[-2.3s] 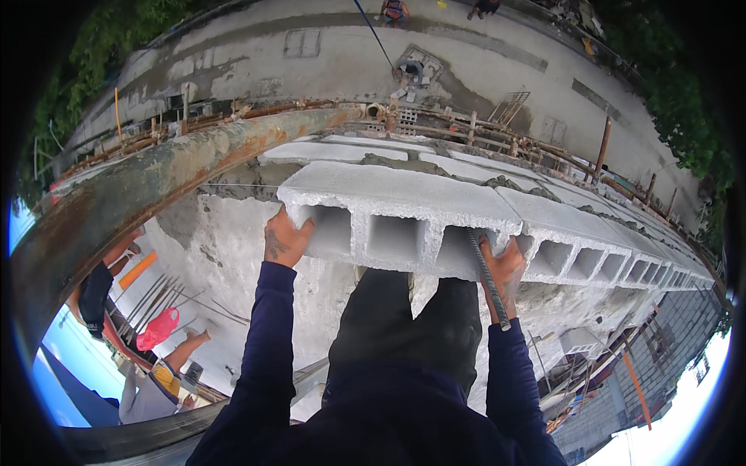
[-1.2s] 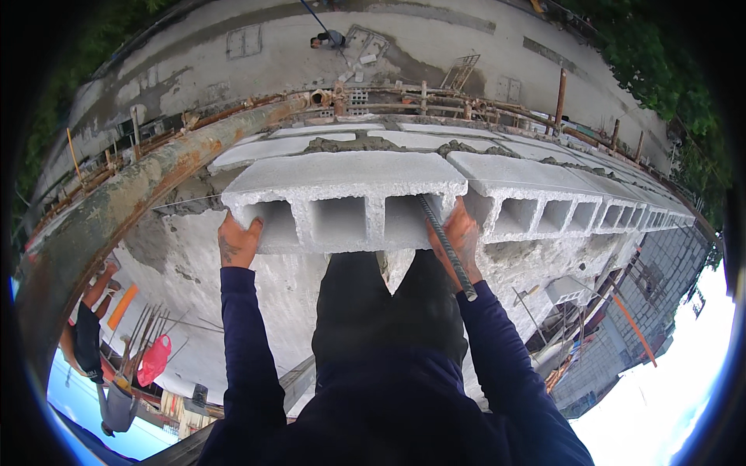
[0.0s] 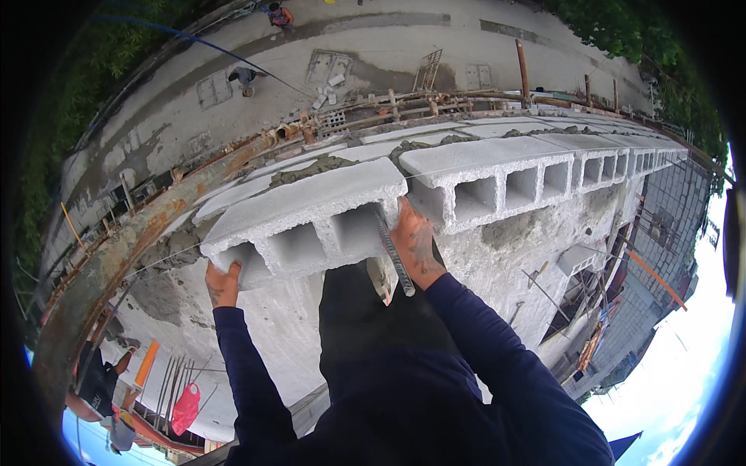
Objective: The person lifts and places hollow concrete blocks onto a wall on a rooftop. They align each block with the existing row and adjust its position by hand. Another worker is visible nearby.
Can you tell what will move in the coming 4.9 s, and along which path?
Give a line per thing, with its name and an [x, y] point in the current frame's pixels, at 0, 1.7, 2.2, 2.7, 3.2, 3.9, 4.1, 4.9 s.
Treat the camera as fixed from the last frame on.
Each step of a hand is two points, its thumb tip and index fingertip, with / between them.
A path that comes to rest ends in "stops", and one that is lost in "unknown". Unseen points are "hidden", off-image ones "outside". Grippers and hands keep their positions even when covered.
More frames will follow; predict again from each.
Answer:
left hand: [235, 260]/[223, 247] [239, 259]/[223, 247] [239, 256]/[225, 246] [242, 256]/[226, 244] [245, 257]/[228, 244] [243, 257]/[229, 243] [244, 257]/[227, 244] [244, 247]/[227, 237]
right hand: [380, 223]/[400, 199] [389, 223]/[404, 200] [389, 219]/[407, 193] [391, 215]/[411, 191] [396, 219]/[416, 192] [396, 222]/[418, 195] [396, 220]/[414, 194] [390, 207]/[411, 193]

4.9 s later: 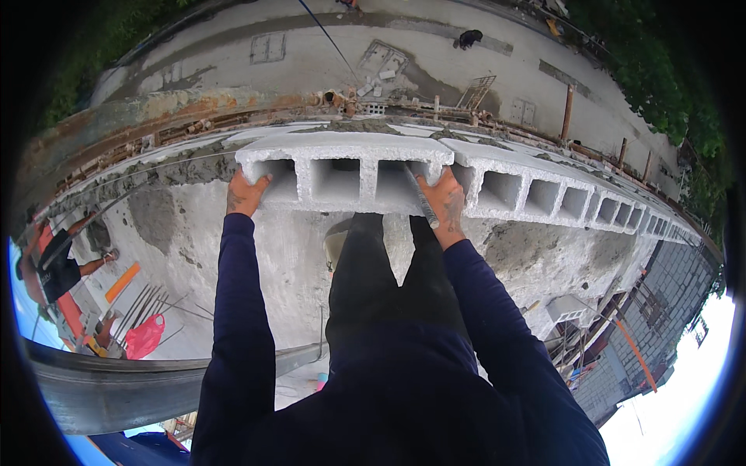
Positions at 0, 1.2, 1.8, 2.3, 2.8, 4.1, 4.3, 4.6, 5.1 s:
right hand: [419, 179]/[441, 174] [417, 179]/[438, 174] [419, 180]/[436, 176] [420, 178]/[442, 170] [429, 172]/[455, 164] [421, 184]/[444, 172] [476, 178]/[471, 189] [434, 183]/[438, 204] [451, 181]/[456, 201]

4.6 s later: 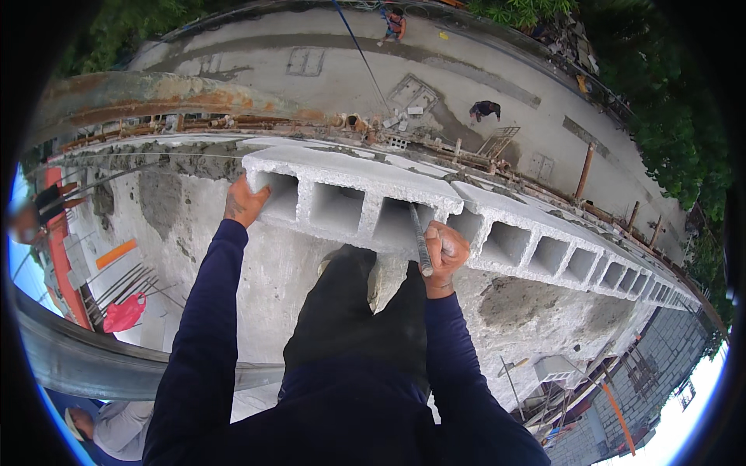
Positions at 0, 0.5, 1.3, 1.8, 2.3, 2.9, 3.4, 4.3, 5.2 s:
left hand: [267, 186]/[260, 171] [271, 185]/[261, 169] [273, 192]/[259, 171] [275, 194]/[261, 169] [274, 192]/[260, 168] [310, 263]/[296, 259] [363, 324]/[353, 320] [408, 362]/[408, 363] [362, 349]/[356, 342]
right hand: [438, 226]/[439, 249] [457, 227]/[459, 248] [436, 232]/[453, 230] [342, 276]/[367, 283] [358, 252]/[379, 259] [499, 155]/[506, 157] [522, 175]/[529, 177] [530, 217]/[529, 218] [461, 233]/[467, 218]

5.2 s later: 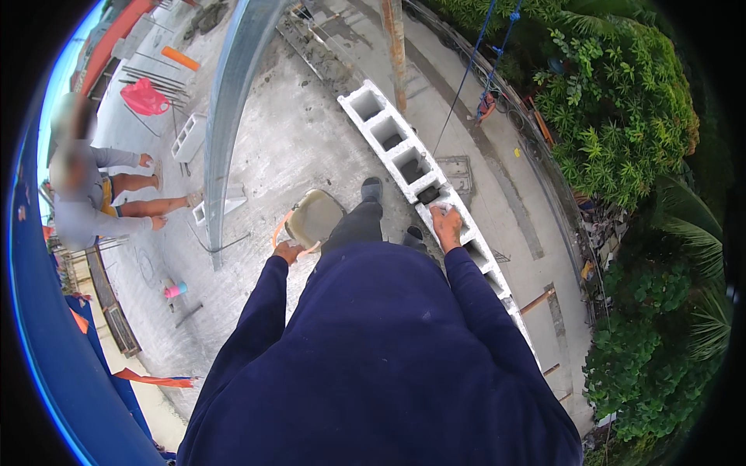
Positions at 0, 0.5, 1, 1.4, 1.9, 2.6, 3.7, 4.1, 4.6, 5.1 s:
three-cell hollow concrete block: [389, 137] [389, 137] [400, 145] [405, 146] [401, 144] [400, 144] [388, 148] stops
left hand: [302, 246]/[299, 242] [333, 126]/[328, 116] [368, 115]/[369, 101] [369, 112]/[373, 105] [364, 109]/[367, 105] [363, 110]/[367, 105] [356, 113]/[355, 100] [372, 97]/[358, 98] stops
right hand: [431, 206]/[439, 207] [420, 197]/[439, 206] [430, 198]/[446, 207] [434, 198]/[448, 210] [434, 199]/[445, 206] [432, 197]/[441, 209] [410, 198]/[422, 206] [407, 199]/[424, 204] [407, 196]/[425, 204] [408, 192]/[423, 201]

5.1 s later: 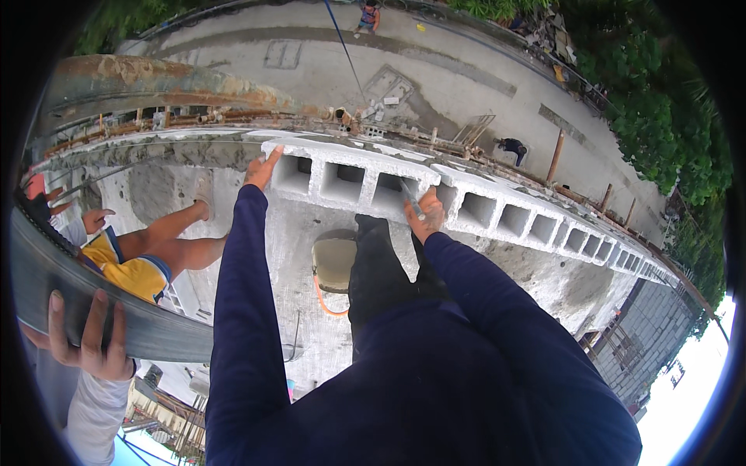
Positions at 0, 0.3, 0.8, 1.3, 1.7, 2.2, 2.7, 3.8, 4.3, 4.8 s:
three-cell hollow concrete block: [345, 179] [344, 179] [339, 189] [354, 269] [436, 380] [465, 272] [444, 237] [447, 242] stops
left hand: [280, 147]/[262, 156] [284, 178]/[269, 159] [260, 187]/[247, 169] [225, 249]/[216, 220] [305, 366]/[286, 339] [420, 260]/[409, 239] [413, 227]/[404, 213] [402, 207]/[405, 177] [403, 200]/[406, 171] [406, 195]/[408, 164]
right hand: [403, 201]/[423, 195] [402, 203]/[424, 193] [421, 211]/[445, 193] [486, 293]/[518, 255] [516, 377]/[533, 359] [493, 289]/[504, 281] [468, 252]/[479, 248] [453, 280]/[459, 275] [448, 278]/[453, 273] [448, 279]/[452, 275]

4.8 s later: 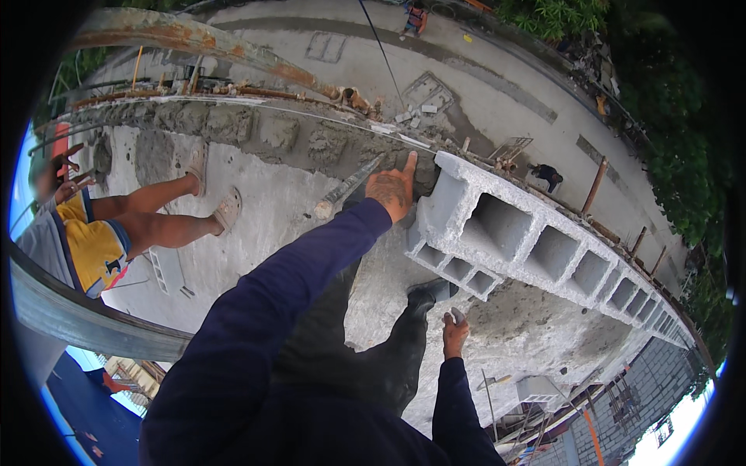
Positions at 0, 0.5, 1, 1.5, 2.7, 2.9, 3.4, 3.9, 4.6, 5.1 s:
left hand: [400, 194]/[410, 153] [403, 177]/[402, 146] [409, 163]/[407, 150] [407, 177]/[399, 167] [353, 170]/[360, 141] [354, 167]/[361, 145] [347, 170]/[360, 144] [352, 166]/[356, 142] [351, 166]/[354, 146] [344, 176]/[353, 145]
right hand: [447, 315]/[454, 310] [447, 311]/[452, 306] [446, 313]/[452, 307] [448, 313]/[453, 308] [445, 305]/[450, 299] [449, 303]/[453, 297] [440, 305]/[445, 299] [439, 307]/[440, 302] stops

